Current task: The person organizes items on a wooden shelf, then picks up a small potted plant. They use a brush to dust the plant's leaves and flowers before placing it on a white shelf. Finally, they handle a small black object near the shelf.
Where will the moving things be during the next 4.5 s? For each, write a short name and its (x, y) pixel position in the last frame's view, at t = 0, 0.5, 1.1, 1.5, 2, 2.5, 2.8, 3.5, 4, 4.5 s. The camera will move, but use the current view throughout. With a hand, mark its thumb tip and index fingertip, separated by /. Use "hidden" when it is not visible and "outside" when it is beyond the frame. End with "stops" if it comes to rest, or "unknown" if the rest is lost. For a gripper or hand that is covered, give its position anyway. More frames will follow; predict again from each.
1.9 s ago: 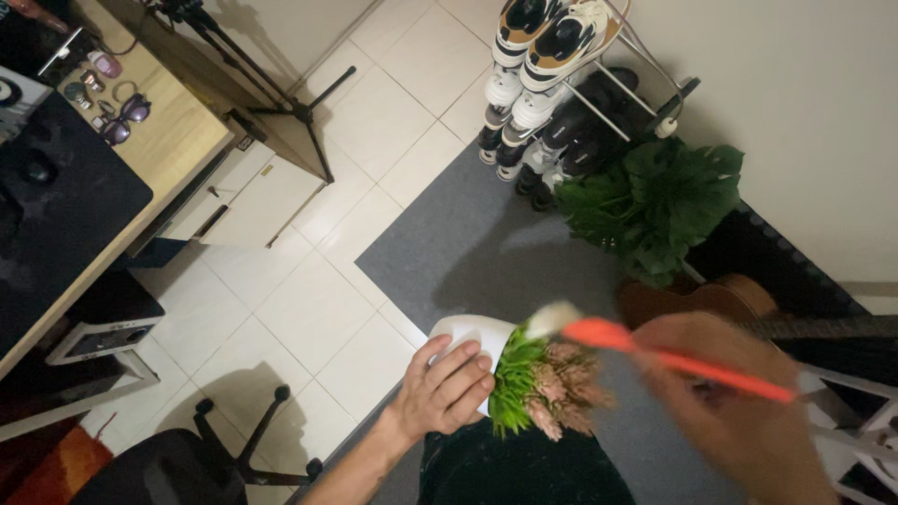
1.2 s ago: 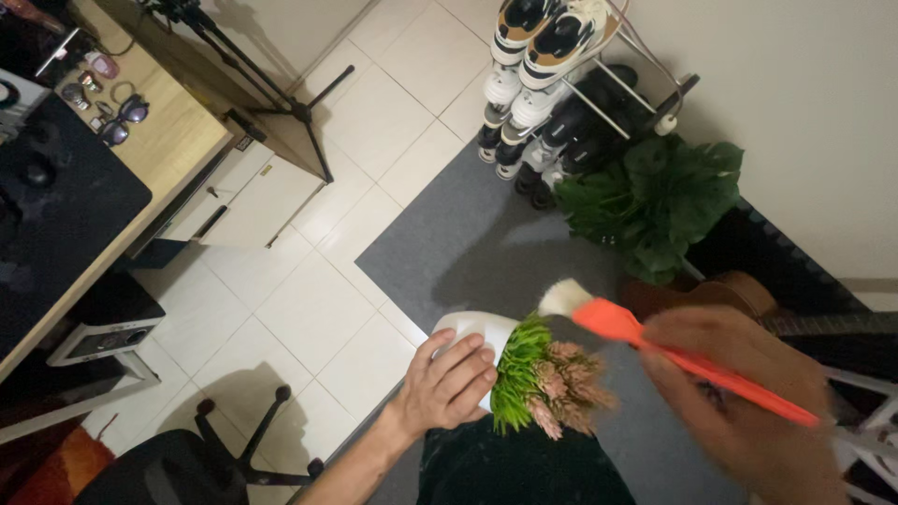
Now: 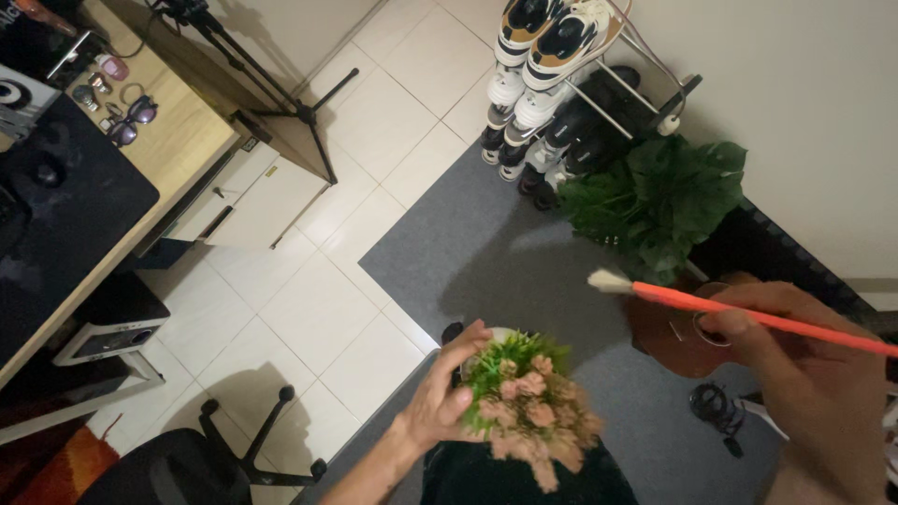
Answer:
small potted plant in white pot: (522, 398) (523, 397) (524, 390) (522, 388) (522, 396) (508, 415) (508, 413) (517, 402) (517, 396) (518, 394)
orange-handled brush: (730, 311) (724, 355) (712, 378) (706, 364) (718, 371) (672, 386) (666, 436) (652, 417) (701, 378) (708, 399)
left hand: (514, 431)/(481, 386) (474, 416)/(471, 364) (490, 412)/(482, 377) (487, 407)/(473, 355) (478, 410)/(470, 363) (452, 405)/(469, 367) (454, 406)/(467, 390) (470, 425)/(465, 408) (472, 421)/(470, 402) (469, 417)/(465, 377)
right hand: (729, 315)/(717, 308) (737, 382)/(719, 347) (700, 410)/(690, 383) (704, 371)/(695, 349) (733, 384)/(720, 363) (672, 398)/(667, 377) (663, 457)/(654, 421) (659, 429)/(645, 405) (695, 389)/(689, 377) (692, 410)/(675, 393)

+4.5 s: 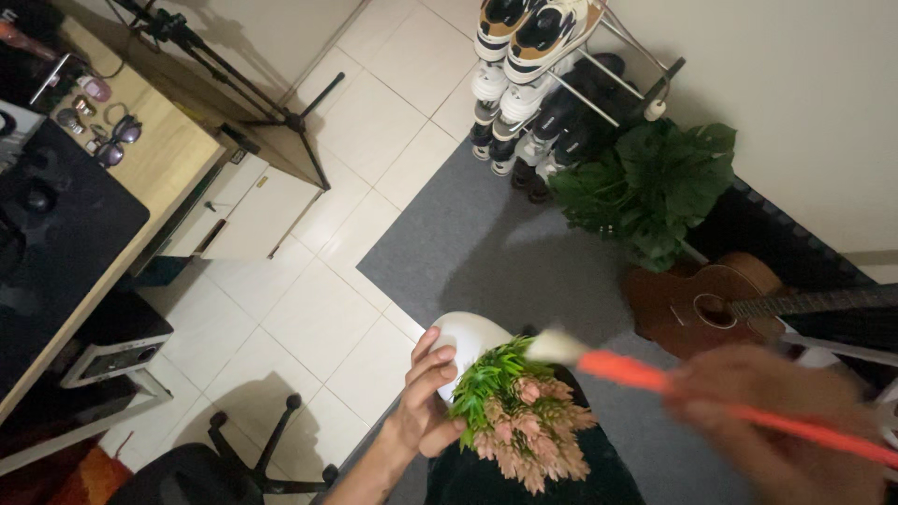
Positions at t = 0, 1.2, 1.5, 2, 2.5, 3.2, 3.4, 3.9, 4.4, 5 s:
small potted plant in white pot: (511, 394) (505, 395) (508, 399) (498, 413) (491, 419) (457, 316) (472, 320) (509, 347) (575, 389) outside
orange-handled brush: (695, 391) (648, 399) (674, 376) (660, 429) (620, 409) (622, 317) (580, 342) (601, 387) outside outside
left hand: (464, 420)/(456, 380) (468, 416)/(457, 385) (466, 421)/(455, 377) (490, 427)/(446, 418) (501, 453)/(445, 423) (450, 346)/(416, 297) (471, 346)/(444, 292) (492, 365)/(502, 305) (564, 400)/(567, 342) outside
right hand: (679, 404)/(661, 387) (648, 431)/(641, 406) (649, 379)/(629, 365) (650, 436)/(639, 428) (628, 420)/(619, 400) (621, 325)/(612, 309) (586, 356)/(574, 338) (607, 398)/(596, 385) (635, 503)/outside outside

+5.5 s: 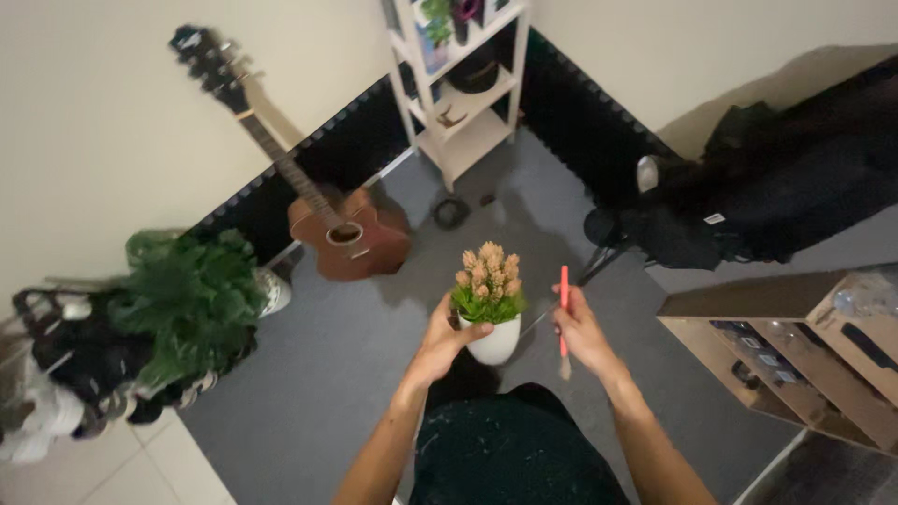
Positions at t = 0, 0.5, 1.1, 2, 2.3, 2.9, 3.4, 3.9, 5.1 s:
small potted plant in white pot: (490, 304) (551, 228) (568, 155) (549, 134) (531, 162) (498, 130) (490, 123) stops
orange-handled brush: (564, 320) (589, 228) (545, 126) (504, 170) (491, 200) (476, 210) (463, 188) (462, 193) (478, 211)
left hand: (491, 328)/(476, 285) (525, 241)/(536, 234) (558, 178)/(555, 167) (517, 177)/(506, 178) (495, 203)/(491, 206) (478, 212)/(477, 211) (474, 198)/(470, 195) (476, 204)/(471, 200) (488, 229)/(485, 228)
right hand: (556, 311)/(551, 291) (552, 271)/(549, 251) (586, 220)/(576, 198) (547, 169)/(552, 156) (529, 189)/(536, 179) (495, 147)/(507, 127) (484, 136)/(499, 115) stops

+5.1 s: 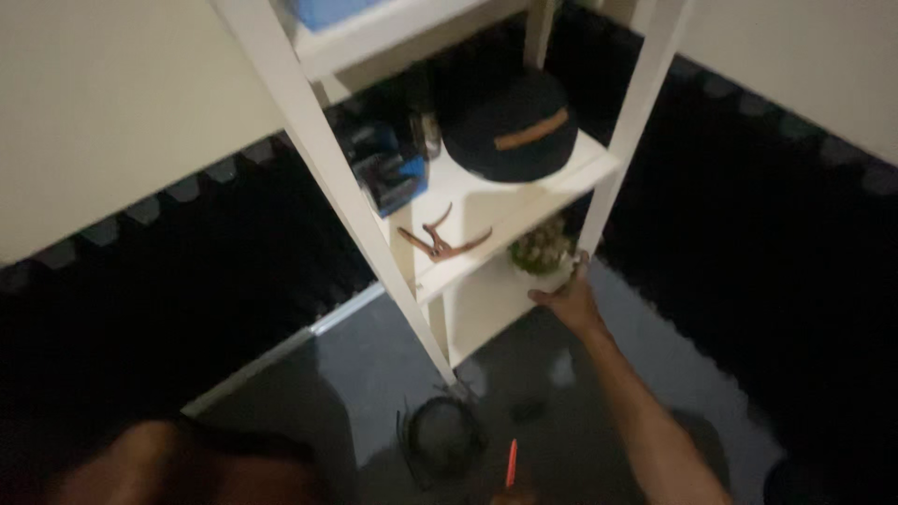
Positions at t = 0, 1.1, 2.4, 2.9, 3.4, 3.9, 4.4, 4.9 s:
orange-handled brush: (511, 467) outside stops
small black box: (528, 411) (528, 411) (553, 405) (522, 394) (521, 389) (561, 270) (584, 163) (569, 172)
left hand: outside/(524, 503) outside (530, 404)/(523, 389) (488, 378)/(505, 380) (505, 412)/(498, 369) (545, 296)/(531, 268) (567, 185)/(554, 164) (553, 192)/(541, 175)
right hand: (529, 291)/(571, 244) outside/(574, 494) (527, 413)/(547, 389) (556, 407)/(545, 392) (551, 406)/(546, 384) (602, 288)/(601, 264) (617, 170)/(614, 157) (596, 175)/(597, 162)

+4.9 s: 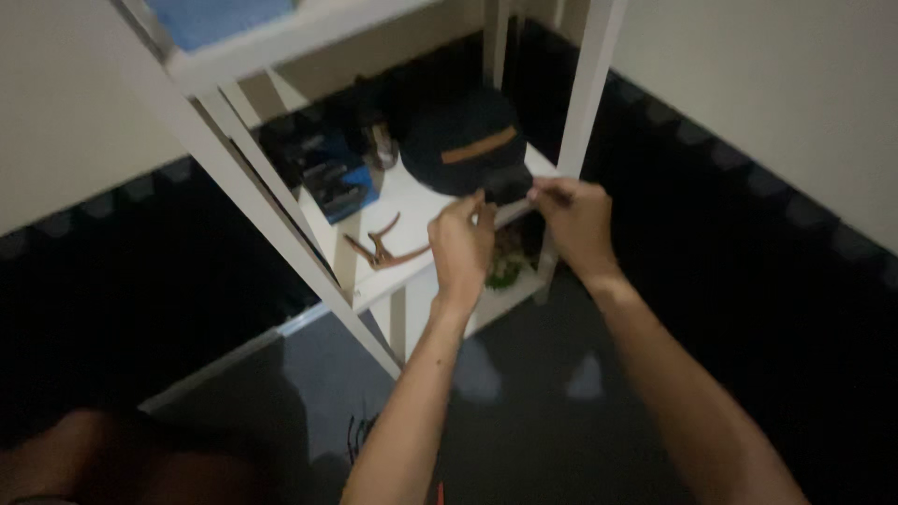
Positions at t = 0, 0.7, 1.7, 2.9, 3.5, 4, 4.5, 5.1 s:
left hand: (488, 205)/(480, 189) (491, 210)/(485, 196) (493, 212)/(482, 209) (475, 228)/(468, 208) (356, 430)/(360, 415) (341, 474)/(338, 459) (340, 491)/(339, 477) (343, 484)/(347, 474)
right hand: (532, 191)/(535, 179) (530, 196)/(531, 185) (531, 194)/(527, 189) (564, 214)/(565, 203) (468, 395)/(470, 384) (427, 433)/(428, 422) (391, 457)/(400, 450) (392, 461)/(398, 457)

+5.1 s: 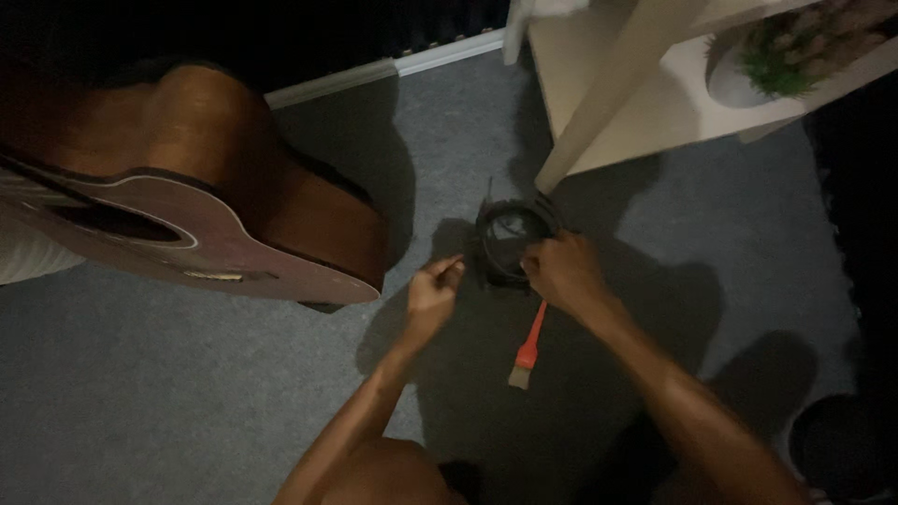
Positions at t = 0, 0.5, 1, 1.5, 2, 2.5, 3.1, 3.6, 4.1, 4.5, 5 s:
black ring-shaped wire holder: (515, 243) (574, 256) (668, 238) (714, 142) (683, 106) (652, 98) (647, 98) (648, 96) (660, 96) (697, 81) (687, 84)
left hand: (460, 266)/(460, 257) (486, 283)/(490, 270) (561, 282)/(568, 264) (610, 214)/(619, 189) (584, 243)/(592, 224) (548, 260)/(542, 232) (528, 269)/(520, 241) (530, 270)/(522, 239) (519, 276)/(524, 254) (507, 259)/(515, 231) (497, 262)/(502, 234)
right hand: (524, 263)/(529, 260) (579, 277)/(572, 273) (663, 264)/(659, 264) (729, 163)/(726, 163) (704, 117)/(705, 118) (666, 92)/(676, 102) (658, 77)/(675, 86) (656, 75)/(672, 85) (680, 57)/(681, 56) (678, 124)/(679, 124) (670, 118)/(674, 117)

